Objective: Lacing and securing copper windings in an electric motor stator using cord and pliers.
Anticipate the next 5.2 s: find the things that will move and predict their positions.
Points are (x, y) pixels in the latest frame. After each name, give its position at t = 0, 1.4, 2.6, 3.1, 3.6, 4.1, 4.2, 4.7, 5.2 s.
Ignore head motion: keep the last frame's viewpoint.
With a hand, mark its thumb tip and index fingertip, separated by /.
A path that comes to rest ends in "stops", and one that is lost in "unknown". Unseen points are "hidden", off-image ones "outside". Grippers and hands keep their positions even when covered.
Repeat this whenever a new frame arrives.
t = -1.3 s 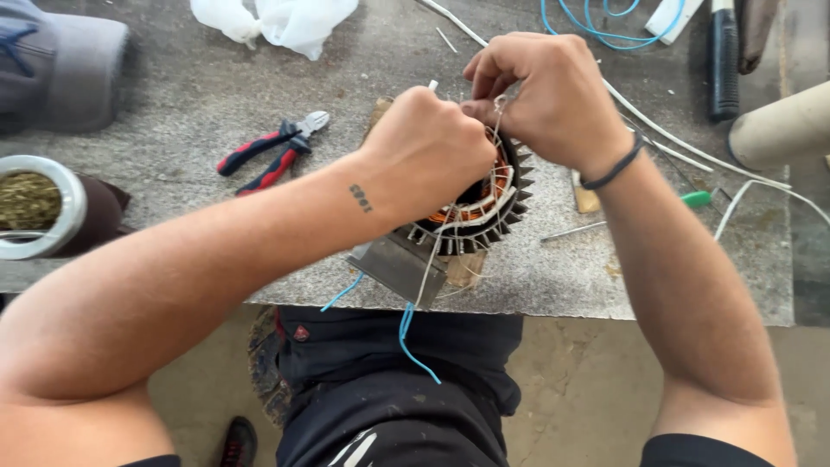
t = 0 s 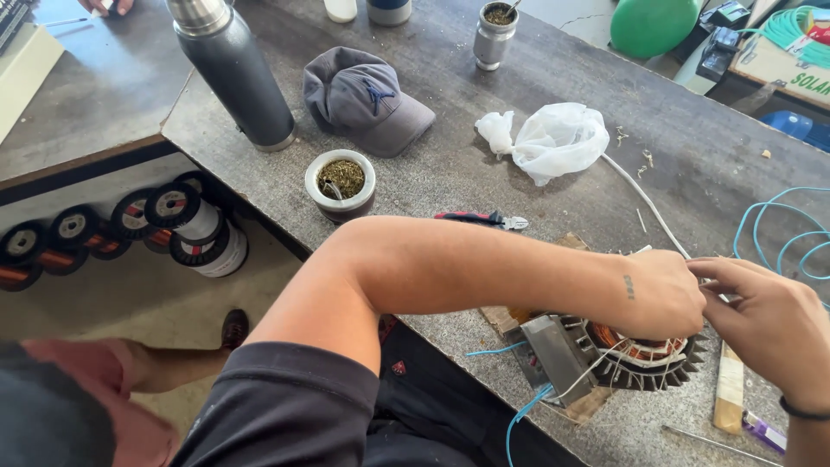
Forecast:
white lacing cord: (586, 372) (643, 334) (597, 375) (593, 389) (621, 398) (688, 373) (696, 357) (724, 317) (697, 278)
orange wire lacing needle: hidden hidden (658, 382) (664, 390) (779, 405) outside outside (674, 234) (559, 298)
left hand: (655, 314)/(646, 330) (592, 346)/(629, 330) (545, 408)/(544, 394) (553, 411)/(544, 416) (584, 440)/(574, 444) (705, 333)/(697, 304) (722, 315)/(692, 311) (730, 224)/(709, 254) (691, 305)/(641, 347)
right hand: (710, 290)/(689, 278) (602, 372)/(598, 355) (672, 421)/(647, 395) (670, 426)/(657, 396) (739, 393)/(702, 368) outside/(819, 301) outside (771, 330)/(756, 332) (718, 223)/(712, 225)

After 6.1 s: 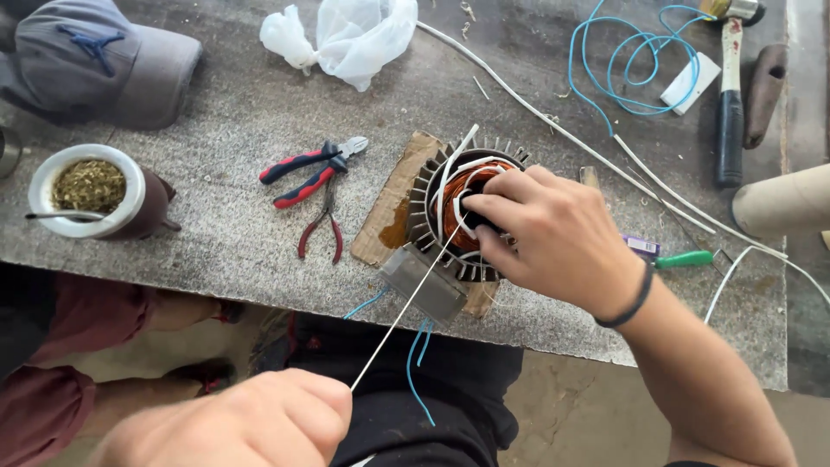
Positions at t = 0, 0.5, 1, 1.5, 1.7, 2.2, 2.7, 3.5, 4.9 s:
white lacing cord: (402, 311) (397, 200) (433, 119) (500, 216) (512, 211) (476, 188) (475, 216) (382, 171) (583, 200)
orange wire lacing needle: hidden hidden (117, 233) (477, 252) hidden hidden hidden hidden hidden
left hand: outside (315, 139)/(319, 295) (431, 3)/(420, 104) (508, 224)/(460, 201) (487, 225)/(461, 207) (447, 210)/(427, 222) (452, 261)/(417, 253) outside/(300, 43) (550, 202)/(543, 195)
right hand: (478, 227)/(469, 206) (480, 210)/(480, 202) (468, 222)/(480, 243) (558, 205)/(552, 173) (535, 168)/(530, 161) (505, 153)/(503, 147) (498, 200)/(489, 186) (481, 242)/(489, 228) (576, 191)/(591, 189)

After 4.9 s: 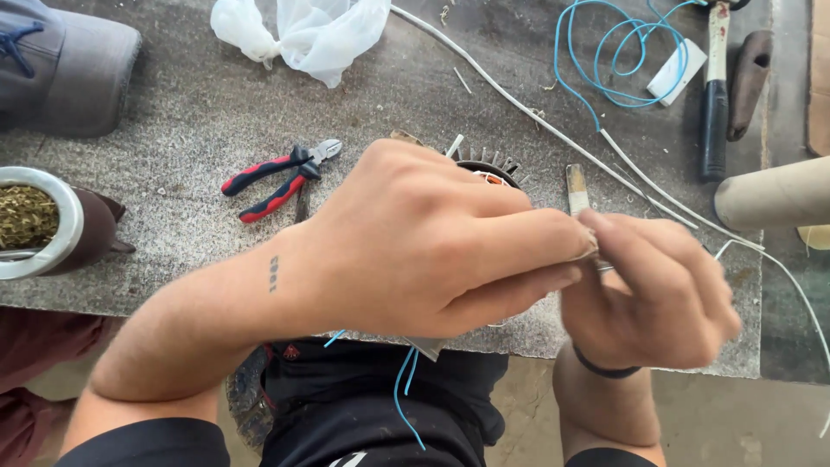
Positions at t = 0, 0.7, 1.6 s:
white lacing cord: (590, 246) (500, 403) (503, 297)
orange wire lacing needle: hidden (615, 333) (550, 177)
left hand: (558, 263)/(548, 248) (504, 250)/(496, 245) (472, 190)/(459, 163)
right hand: (578, 227)/(594, 224) (568, 287)/(589, 288) (562, 228)/(594, 249)

